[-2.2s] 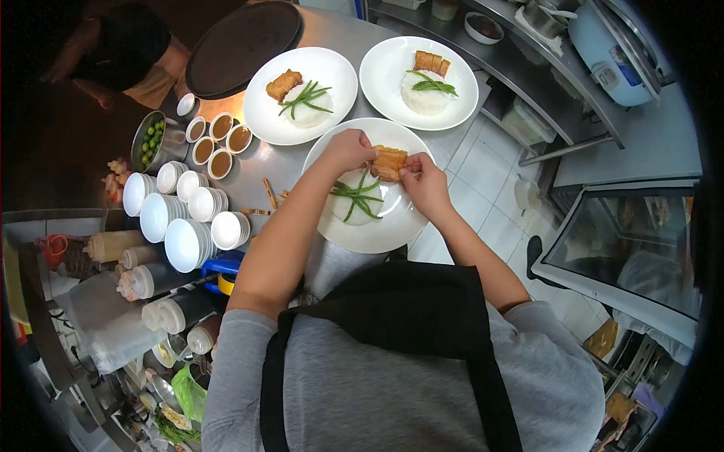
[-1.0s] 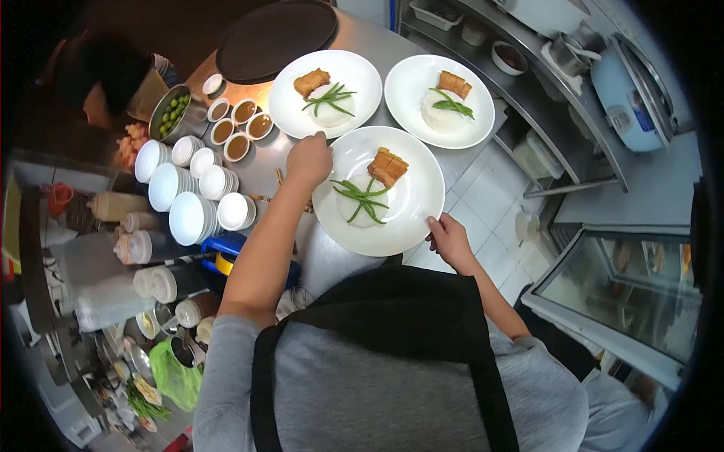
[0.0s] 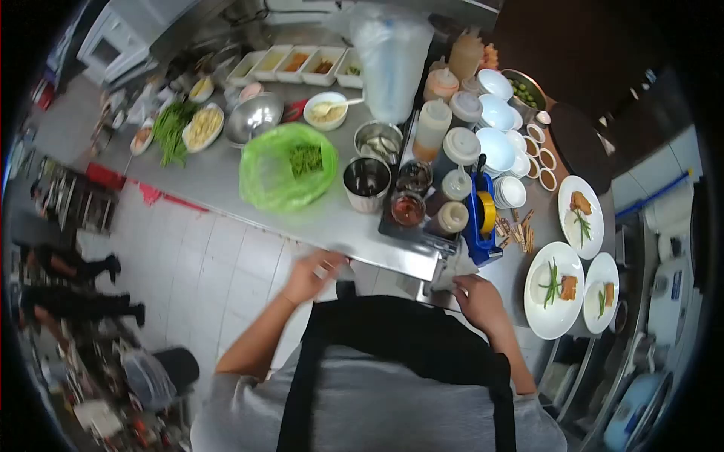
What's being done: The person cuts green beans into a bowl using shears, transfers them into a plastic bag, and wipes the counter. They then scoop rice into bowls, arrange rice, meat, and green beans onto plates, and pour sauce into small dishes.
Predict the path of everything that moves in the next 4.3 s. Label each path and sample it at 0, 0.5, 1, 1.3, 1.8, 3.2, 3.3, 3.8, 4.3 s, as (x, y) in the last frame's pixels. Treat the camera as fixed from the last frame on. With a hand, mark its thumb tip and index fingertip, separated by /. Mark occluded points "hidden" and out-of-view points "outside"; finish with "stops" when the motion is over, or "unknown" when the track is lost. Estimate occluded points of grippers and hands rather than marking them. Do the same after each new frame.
grey wiping cloth: (456, 271) (455, 308) (470, 281) stops
dark sauce squeeze bottle: (459, 153) (459, 153) (459, 153) (459, 153) (457, 144) (594, 260) (594, 259) (598, 256) (617, 314)
left hand: (336, 268)/(340, 258) (443, 297)/(469, 296) (403, 270)/(416, 260) (298, 244)/(296, 233) (279, 227)/(278, 218) (315, 202)/(294, 185) stops
right hand: (454, 291)/(454, 278) (467, 306)/(470, 302) (504, 245)/(514, 219) (477, 132)/(485, 109) (450, 164)/(472, 129) (590, 239)/(606, 235) (590, 239)/(607, 235) (598, 232)/(608, 232) (622, 290)/(628, 291)

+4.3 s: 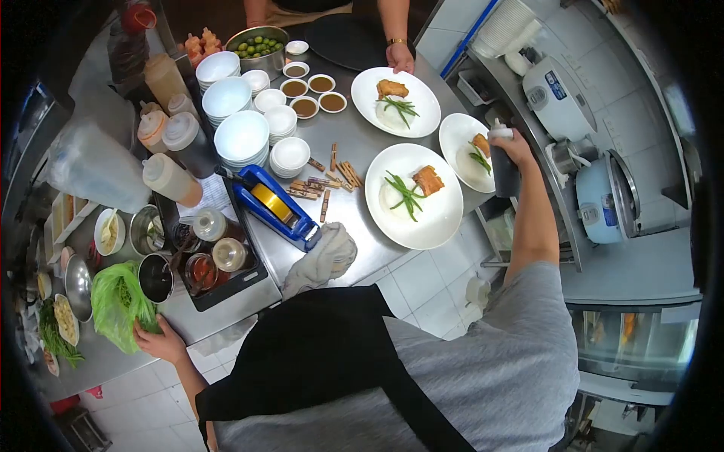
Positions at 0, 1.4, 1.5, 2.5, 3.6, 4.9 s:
large white plate with rice and green beans: (413, 195) (413, 195) (413, 195) (413, 195) (413, 195) (397, 115)
dark sauce squeeze bottle: (505, 162) (472, 219) (464, 224) (413, 194) (198, 187) (198, 187)
right hand: (492, 140)/(500, 133) (456, 209)/(462, 186) (447, 217)/(452, 190) (401, 185)/(412, 146) (195, 207)/(177, 153) (408, 149)/(402, 147)

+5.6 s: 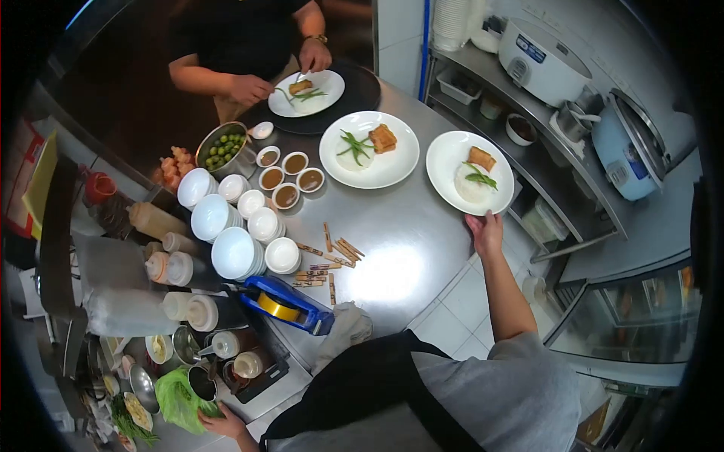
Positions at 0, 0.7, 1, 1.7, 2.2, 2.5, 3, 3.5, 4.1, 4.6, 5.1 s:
white plate with rice, pork and green beans: (469, 173) (444, 120) (431, 108) (411, 99) (411, 104) stops
left hand: (217, 402)/(196, 410) (218, 405)/(197, 410) (219, 405)/(197, 410) (219, 406)/(197, 410) (219, 404)/(196, 409) (219, 404)/(197, 409) (215, 407)/(195, 411) (217, 424)/(195, 428) outside outside outside
right hand: (490, 210)/(487, 207) (461, 146)/(464, 137) (449, 133)/(449, 125) (436, 119)/(434, 115) (437, 123)/(434, 120) (444, 111)/(442, 123) (515, 168)/(510, 167) (454, 280)/(444, 271) (347, 394)/(345, 393) (308, 402)/(307, 402) (296, 402)/(294, 401)

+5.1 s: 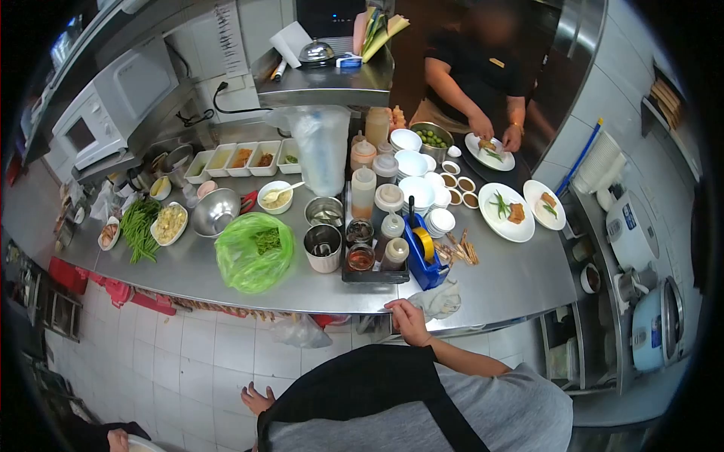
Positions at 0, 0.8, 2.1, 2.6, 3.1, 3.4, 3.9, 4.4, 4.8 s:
square white dish of chopped pork: (109, 234) (109, 234) (105, 257) (164, 275) (170, 266) (175, 267) stops
left hand: (267, 390)/(249, 384) (229, 354)/(236, 357) (99, 278)/(100, 274) (151, 287)/(157, 279) (155, 282)/(153, 273) (164, 286)/(163, 281) (169, 279)/(167, 275) stops
right hand: (394, 308)/(387, 309) (298, 320)/(295, 317) (183, 269)/(183, 265) (188, 276)/(188, 272) (188, 260)/(187, 254) (192, 258)/(192, 252) (192, 256)/(192, 249) (197, 262)/(199, 253) (196, 272)/(204, 262)

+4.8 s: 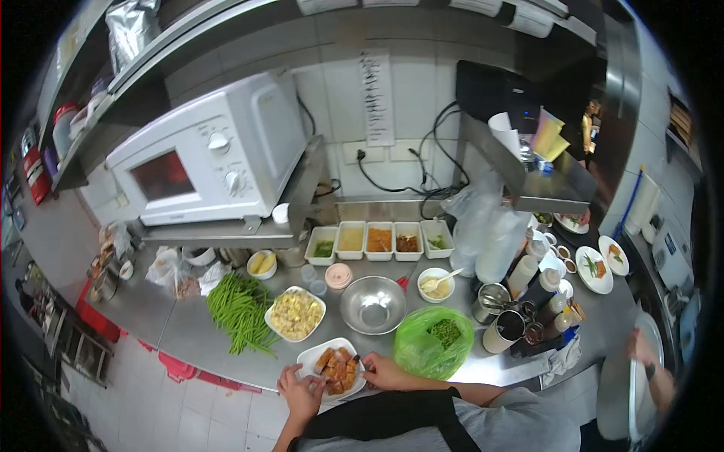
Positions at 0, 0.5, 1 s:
left hand: (322, 387)/(318, 384) (318, 388)/(300, 375) (299, 385)/(281, 371)

